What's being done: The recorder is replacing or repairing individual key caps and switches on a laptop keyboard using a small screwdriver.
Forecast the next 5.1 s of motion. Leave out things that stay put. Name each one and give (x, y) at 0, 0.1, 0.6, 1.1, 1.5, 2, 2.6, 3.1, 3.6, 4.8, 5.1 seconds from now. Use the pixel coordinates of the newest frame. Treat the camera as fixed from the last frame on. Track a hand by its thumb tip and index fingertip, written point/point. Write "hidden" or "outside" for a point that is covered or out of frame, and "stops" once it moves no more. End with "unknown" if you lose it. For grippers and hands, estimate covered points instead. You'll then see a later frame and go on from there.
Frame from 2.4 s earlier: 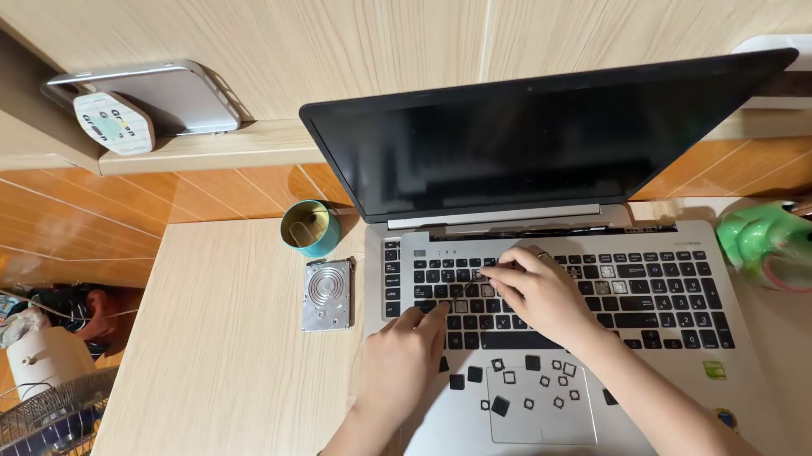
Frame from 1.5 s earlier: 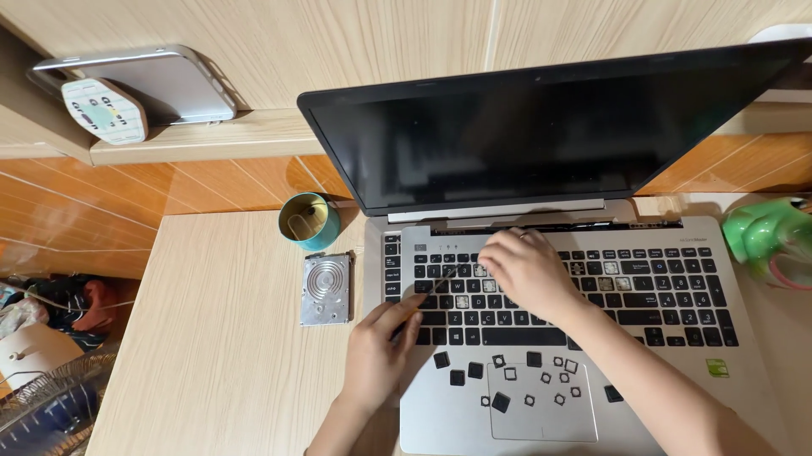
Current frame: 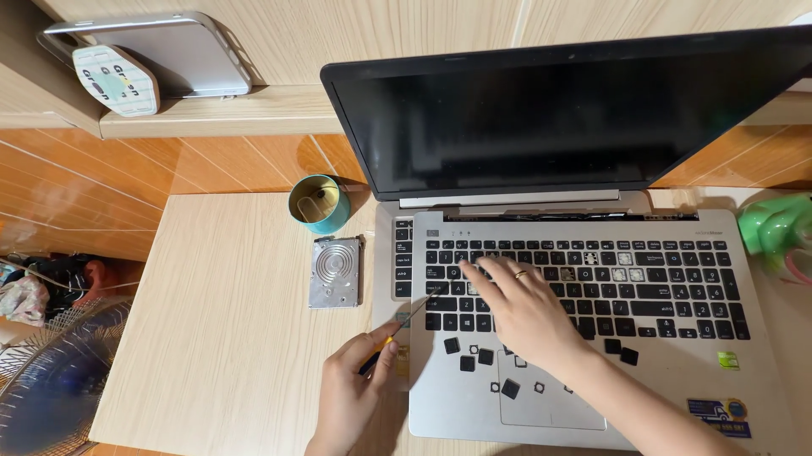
small yellow-handled screwdriver: (391, 336) (392, 334) (387, 337) (392, 325) (409, 309) (413, 308) (407, 286) (399, 315) (385, 346) (414, 307) (413, 310)
wide black keycap: (435, 272) (435, 272) (435, 272) (435, 272) (435, 272) (435, 272) (443, 269) (450, 247) (474, 320) stops
left hand: (395, 346)/(397, 321) (395, 346)/(396, 324) (390, 348)/(390, 323) (394, 336)/(391, 317) (403, 332)/(405, 308) (404, 336)/(406, 307) (407, 289)/(410, 283) (393, 332)/(397, 307) (383, 359)/(385, 334) (406, 336)/(414, 303) (402, 340)/(408, 305)
right hand: (505, 303)/(474, 264) (493, 300)/(459, 268) (506, 317)/(464, 282) (527, 316)/(504, 282) (484, 286)/(470, 270) (445, 282)/(448, 265) (452, 269)/(456, 264) (448, 251)/(450, 248) (479, 323)/(483, 322) (480, 273)/(449, 271) (465, 273)/(448, 270)

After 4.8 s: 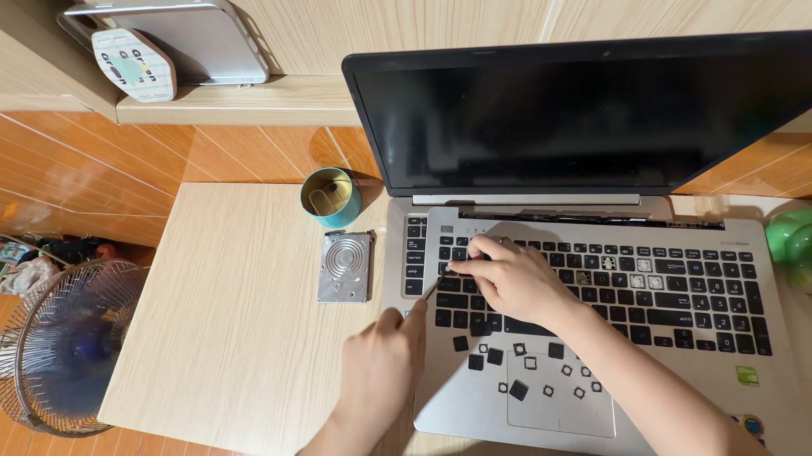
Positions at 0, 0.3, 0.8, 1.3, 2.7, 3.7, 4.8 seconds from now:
small yellow-handled screwdriver: (417, 305) (416, 308) (409, 307) (412, 303) (419, 303) (418, 297) (427, 290)
left hand: (409, 333)/(418, 301) (404, 337)/(412, 302) (411, 313)/(413, 297) (406, 329)/(405, 305) (415, 327)/(412, 301) (412, 313)/(416, 294) (412, 315)/(419, 293)
right hand: (486, 274)/(454, 270) (470, 273)/(453, 269) (453, 278)/(459, 274) (460, 273)/(457, 267) (451, 264)/(452, 260) (474, 276)/(450, 267) (478, 281)/(448, 265)

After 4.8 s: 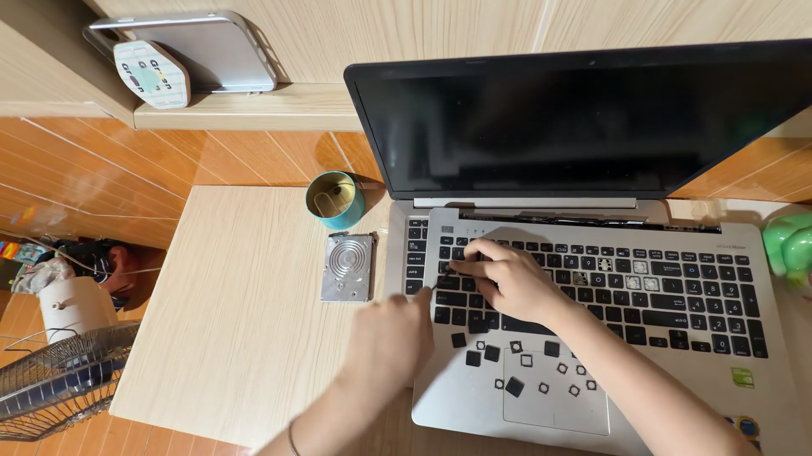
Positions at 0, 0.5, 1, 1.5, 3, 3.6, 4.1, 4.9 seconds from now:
small yellow-handled screwdriver: (429, 290) (423, 305) (426, 280) (422, 294) (407, 337) (393, 345) (424, 364) (390, 380)
silver laptop keyboard panel: (593, 328) (593, 328) (593, 328) (593, 328) (593, 328) (593, 328) (594, 328) (562, 330)
black key hinge clip: (448, 266) (448, 266) (449, 267) (456, 259) (496, 331) (481, 339) stops
left hand: (414, 314)/(421, 293) (415, 343)/(425, 293) (421, 289)/(423, 290) (416, 318)/(421, 289) (404, 354)/(410, 333) (400, 353)/(398, 336) (430, 371)/(431, 360) (396, 382)/(392, 371)
right hand: (480, 284)/(451, 267) (475, 275)/(452, 270) (455, 269)/(455, 261) (456, 262)/(457, 258) (510, 338)/(503, 331) (546, 348)/(531, 321) (779, 365)/(793, 349) (767, 367)/(767, 350)

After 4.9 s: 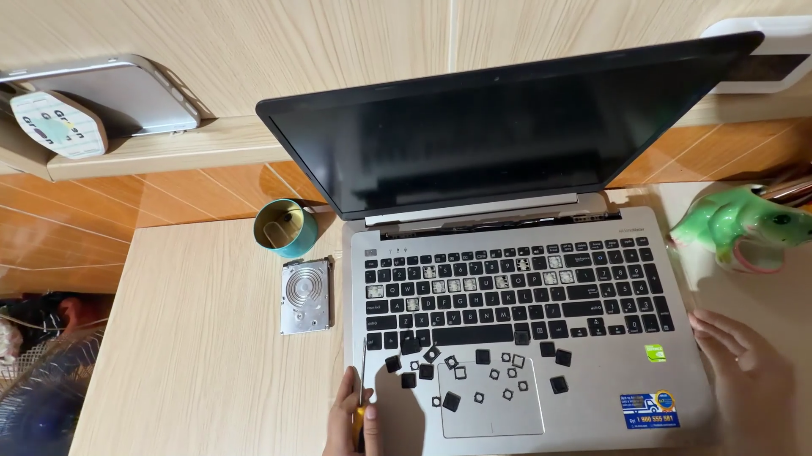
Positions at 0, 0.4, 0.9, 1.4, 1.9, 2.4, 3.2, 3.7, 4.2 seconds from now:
small yellow-handled screwdriver: (360, 403) (336, 393) (337, 386) (360, 402) (368, 385) (354, 389) (336, 391) (325, 391) (335, 395)
left hand: (365, 404)/(361, 393) (343, 395)/(341, 379) (341, 399)/(338, 375) (370, 389)/(369, 361) (370, 397)/(364, 376) (358, 400)/(353, 378) (342, 400)/(336, 378) (331, 399)/(325, 378) (340, 403)/(335, 384)
right hand: (705, 336)/(705, 319) (547, 313)/(540, 279) (539, 301)/(533, 289) (561, 327)/(525, 311) (470, 350)/(453, 317) (448, 319)/(435, 292) (466, 348)/(449, 300) (387, 301)/(364, 276) (391, 366)/(376, 335)

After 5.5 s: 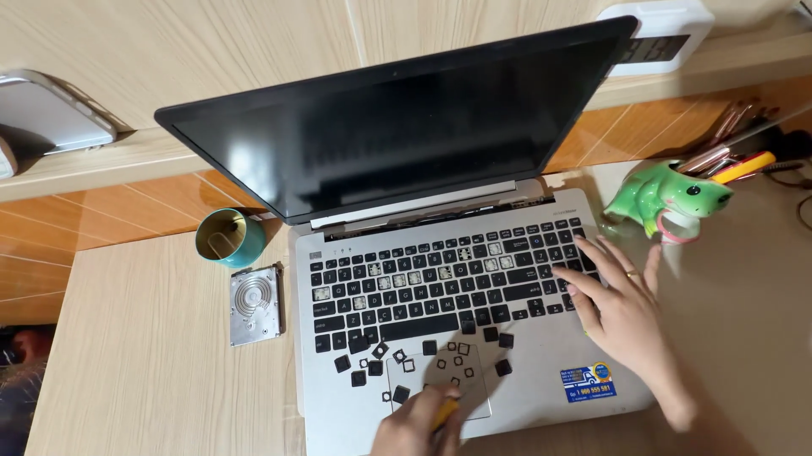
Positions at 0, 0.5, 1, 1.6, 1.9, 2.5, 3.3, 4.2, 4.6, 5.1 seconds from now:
small yellow-handled screwdriver: (450, 398) (523, 314) (522, 318) (526, 317) (530, 321) (546, 294) (526, 319) (529, 300) (525, 309) (433, 342)
square black keycap: (558, 269) (558, 269) (558, 269) (558, 269) (558, 269) (558, 269) (558, 269) (557, 267) (561, 262) (538, 310)
left hand: (453, 415)/(453, 392) (515, 351)/(521, 314) (516, 363)/(520, 311) (518, 358)/(527, 311) (526, 364)/(528, 312) (539, 325)/(539, 322) (520, 357)/(527, 306) (520, 346)/(524, 301) (520, 345)/(522, 304) (427, 372)/(432, 331)
right hand: (575, 288)/(558, 270) (572, 277)/(553, 269) (562, 280)/(553, 267) (557, 275)/(557, 265) (558, 276)/(556, 265) (563, 285)/(557, 270) (560, 279)/(557, 267) (557, 268)/(562, 262) (562, 264)/(561, 256) (545, 312)/(541, 307)

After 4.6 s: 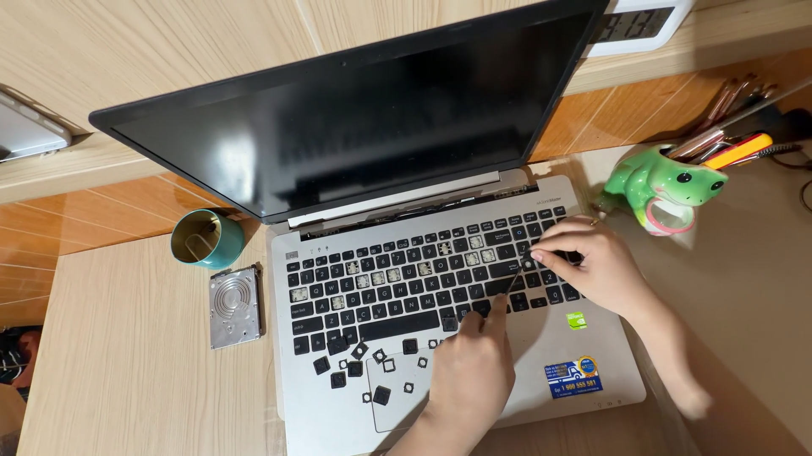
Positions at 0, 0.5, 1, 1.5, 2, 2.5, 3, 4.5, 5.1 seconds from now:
small yellow-handled screwdriver: (499, 304) (401, 342) (329, 376) (469, 341) (515, 280) (514, 309) (495, 312) (514, 309) (353, 354)
square black keycap: (532, 256) (508, 306) (463, 364) (468, 371) stops
small black key hinge clip: hidden hidden (525, 264) (525, 264) (525, 264) (525, 264) (525, 264) (534, 251) (501, 345)
left hand: (494, 341)/(496, 299) (395, 373)/(401, 331) (326, 399)/(330, 365) (455, 369)/(467, 339) (491, 315)/(498, 309) (510, 348)/(509, 303) (494, 352)/(493, 299) (517, 350)/(506, 299) (350, 378)/(351, 343)
right hand: (537, 257)/(537, 248) (518, 308)/(515, 301) (471, 355)/(476, 343) (537, 274)/(531, 260) (551, 270)/(534, 262) (548, 271)/(531, 259) (536, 269)/(532, 258) (540, 256)/(540, 246) (512, 348)/(507, 340)

